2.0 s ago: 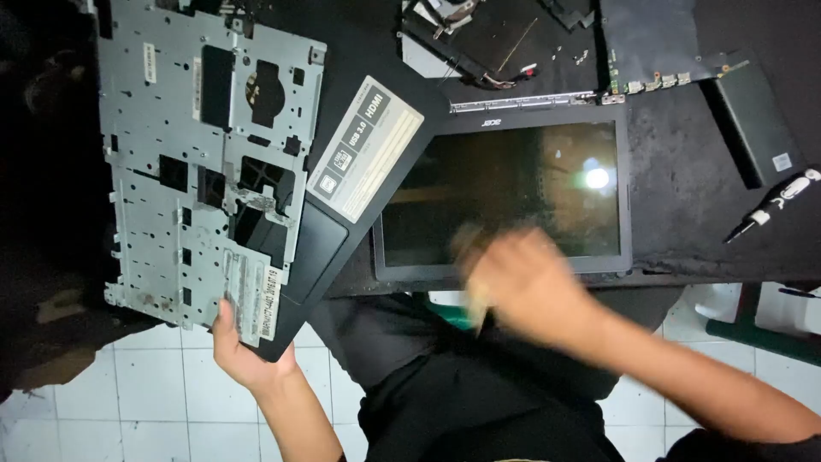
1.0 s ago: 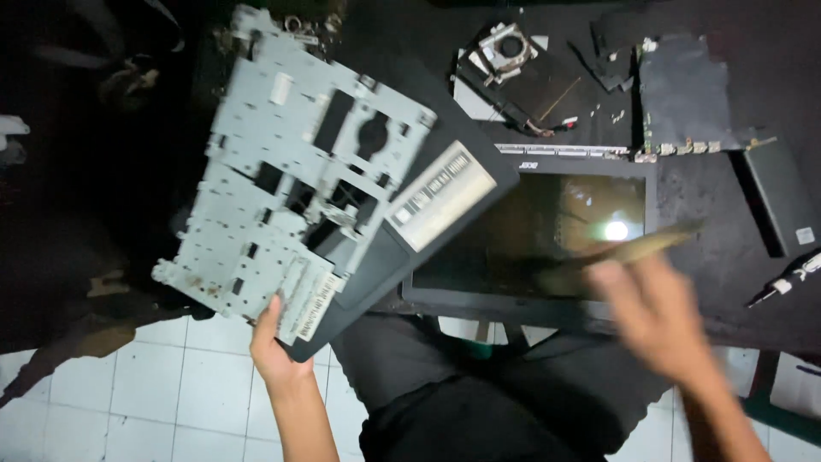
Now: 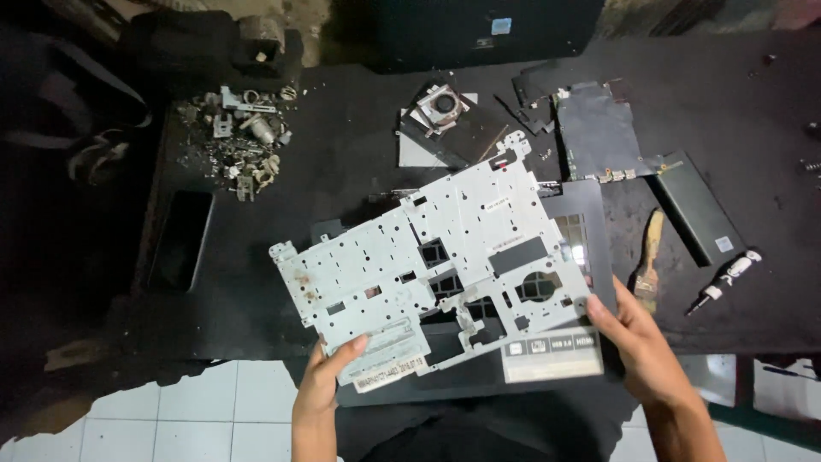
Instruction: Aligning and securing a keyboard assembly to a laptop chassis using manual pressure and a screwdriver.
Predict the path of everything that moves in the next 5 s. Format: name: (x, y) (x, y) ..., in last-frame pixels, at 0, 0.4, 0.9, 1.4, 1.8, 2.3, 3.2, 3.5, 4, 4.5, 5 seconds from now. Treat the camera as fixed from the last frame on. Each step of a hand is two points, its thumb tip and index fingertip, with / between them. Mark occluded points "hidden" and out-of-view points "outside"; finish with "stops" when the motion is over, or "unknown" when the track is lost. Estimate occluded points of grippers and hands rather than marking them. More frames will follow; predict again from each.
silver metal keyboard backplate: (430, 272) (466, 280) (476, 248) (299, 226) (286, 237) (326, 250) (487, 287) (483, 281) (470, 292) (473, 277) (471, 277)
black laptop palmrest frame: (481, 295) (536, 302) (640, 238) (568, 291) (506, 297) (475, 285) (474, 276) stops
left hand: (360, 338)/(333, 333) (359, 310)/(337, 272) (336, 299)/(344, 260) (205, 325)/(228, 285) (187, 343)/(210, 301) (209, 335)/(227, 296) (389, 299)/(369, 270) (395, 300)/(370, 269) (379, 303)/(353, 272) (393, 296)/(361, 257) (415, 286)/(387, 235)
right hand: (588, 300)/(577, 261) (682, 348)/(628, 310) (599, 336)/(612, 306) (706, 375)/(725, 364) (535, 345)/(451, 342) (445, 373)/(429, 326) (587, 291)/(596, 262) (573, 281)/(585, 254) (564, 298)/(577, 267) (563, 278)/(575, 252) (554, 242)/(571, 210)

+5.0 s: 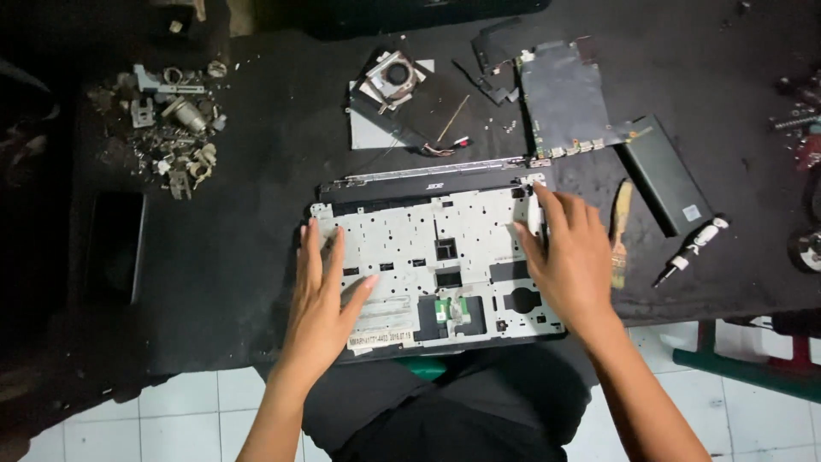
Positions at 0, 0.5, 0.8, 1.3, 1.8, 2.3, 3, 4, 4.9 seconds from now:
silver metal keyboard backplate: (434, 269) (434, 270) (436, 267) (440, 262) (444, 265) (446, 259) (442, 251) (439, 236) (441, 245)
left hand: (374, 283)/(340, 231) (381, 283)/(343, 224) (383, 277)/(345, 219) (384, 267)/(348, 215) (355, 258)/(322, 206) (361, 250)/(324, 196) (404, 270)/(386, 216) (404, 257)/(386, 203) (343, 220)/(323, 178)
right hand: (520, 224)/(536, 190) (520, 229)/(541, 197) (522, 225)/(532, 179) (533, 224)/(538, 182) (531, 224)/(539, 183) (531, 216)/(539, 172) (523, 211)/(536, 177) (521, 205)/(534, 166) (518, 213)/(530, 174)

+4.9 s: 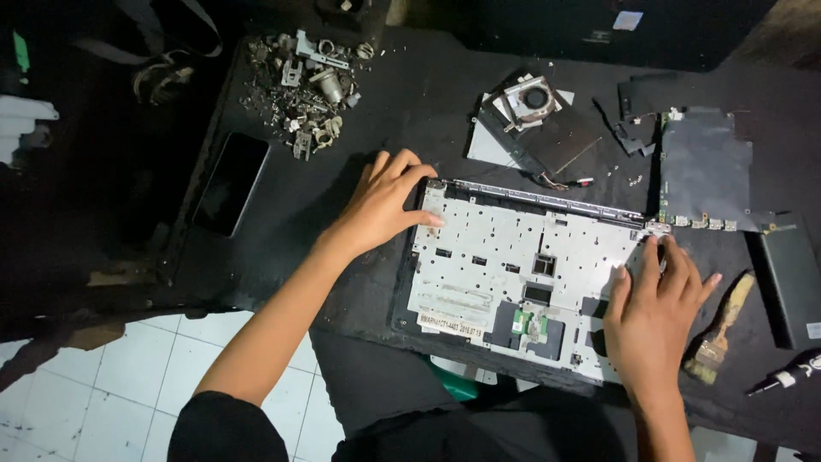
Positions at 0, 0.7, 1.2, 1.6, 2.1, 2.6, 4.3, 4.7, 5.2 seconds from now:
silver metal keyboard backplate: (530, 280) (530, 281) (520, 281) (512, 279) (505, 278) (510, 272) (524, 274) stops
left hand: (440, 224)/(434, 180) (441, 222)/(434, 181) (507, 229)/(517, 192) (616, 256)/(643, 202) (613, 258)/(632, 210) (616, 258)/(631, 212) outside (544, 240)/(548, 231) (553, 153)/(556, 140)
right hand: (623, 274)/(648, 240) (624, 274)/(651, 240) (625, 270)/(659, 241) (628, 267)/(655, 242) (626, 264)/(653, 238) (635, 266)/(658, 242) (628, 273)/(652, 248) outside outside

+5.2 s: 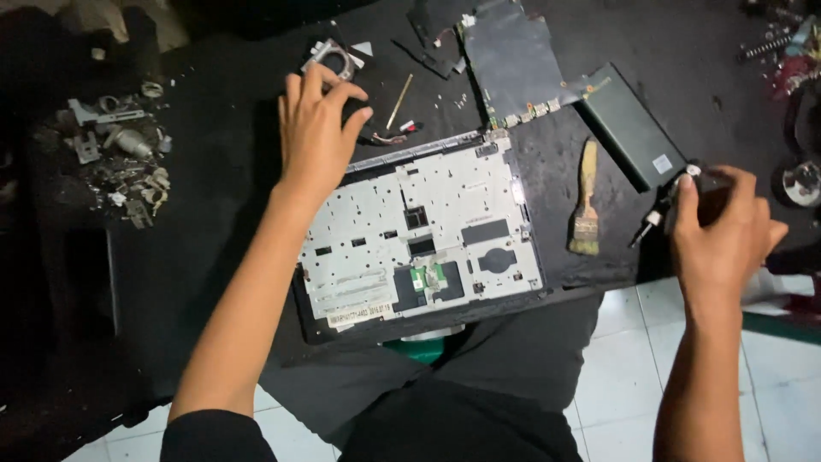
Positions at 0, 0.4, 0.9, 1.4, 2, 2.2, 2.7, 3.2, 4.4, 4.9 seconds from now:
black and white screwdriver: (667, 204) (664, 196) (684, 194) (493, 179) (489, 197) (490, 197) (486, 198) (481, 206) (529, 110) (520, 114)
left hand: (367, 114)/(362, 100) (377, 101)/(365, 94) (358, 106)/(360, 108) (412, 215)/(399, 203) (408, 208)/(387, 196) (407, 207)/(385, 197) (409, 208)/(387, 195) (411, 207)/(389, 197) (470, 252)/(472, 209) (468, 250)/(469, 211)
right hand: (687, 184)/(712, 175) (669, 184)/(707, 163) (710, 189)/(714, 178) (507, 186)/(569, 148) (486, 205)/(539, 178) (485, 202)/(542, 174) (476, 201)/(534, 172) (457, 209)/(527, 183) (515, 122)/(559, 72) (503, 125)/(543, 74)

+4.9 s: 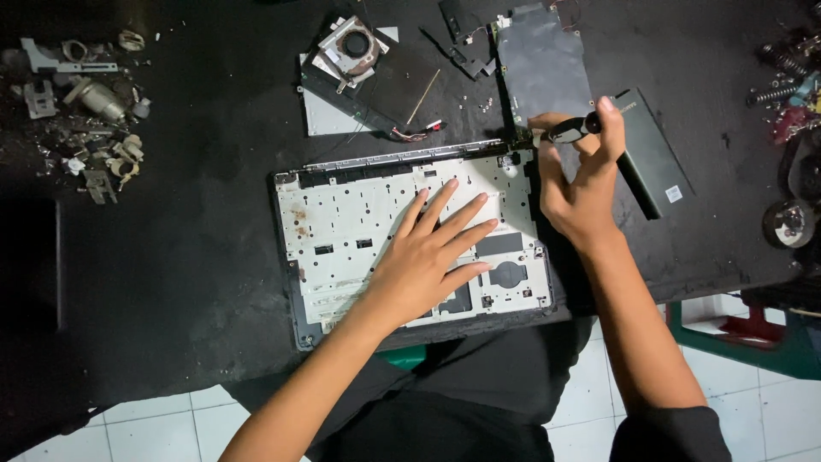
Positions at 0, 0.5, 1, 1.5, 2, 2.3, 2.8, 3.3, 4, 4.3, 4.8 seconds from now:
right hand: (542, 139)/(604, 93) (522, 150)/(597, 111) (538, 142)/(601, 107) (539, 141)/(612, 103) (533, 136)/(614, 97) (542, 134)/(608, 97) (530, 135)/(614, 94) (534, 138)/(614, 99) (542, 137)/(596, 102) (549, 132)/(608, 95) (540, 140)/(599, 103)

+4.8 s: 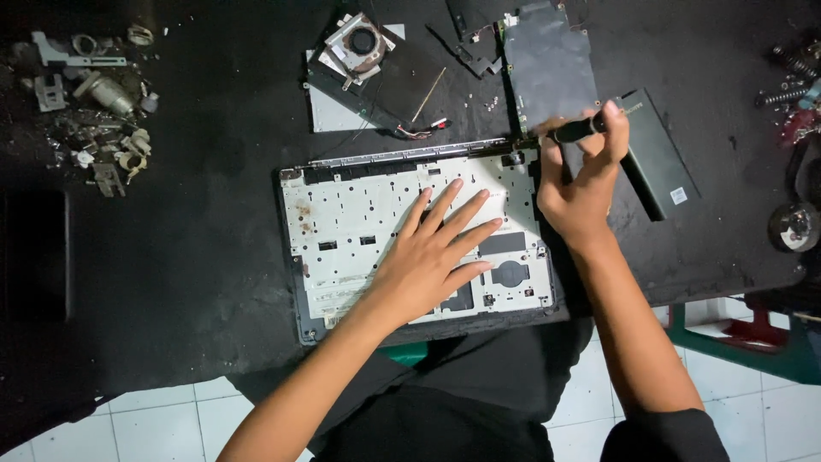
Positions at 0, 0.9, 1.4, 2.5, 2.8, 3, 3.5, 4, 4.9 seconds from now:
black and white screwdriver: (570, 131) (568, 132) (575, 131) (457, 370) (474, 386) (467, 377) (467, 341) (302, 158) (284, 151)
left hand: (493, 266)/(499, 223) (413, 91)/(414, 61) (424, 80)/(417, 81) (354, 345)/(325, 349) (345, 359)/(303, 344) (351, 353)/(310, 340) (366, 338)/(323, 325) (345, 282)/(316, 234) (361, 266)/(333, 230)
right hand: (546, 141)/(605, 105) (550, 147)/(593, 113) (551, 145)/(597, 108) (408, 370)/(444, 332) (405, 393)/(403, 345) (402, 379)/(398, 342) (399, 346)/(417, 321) (288, 177)/(306, 103) (283, 171)/(272, 117)

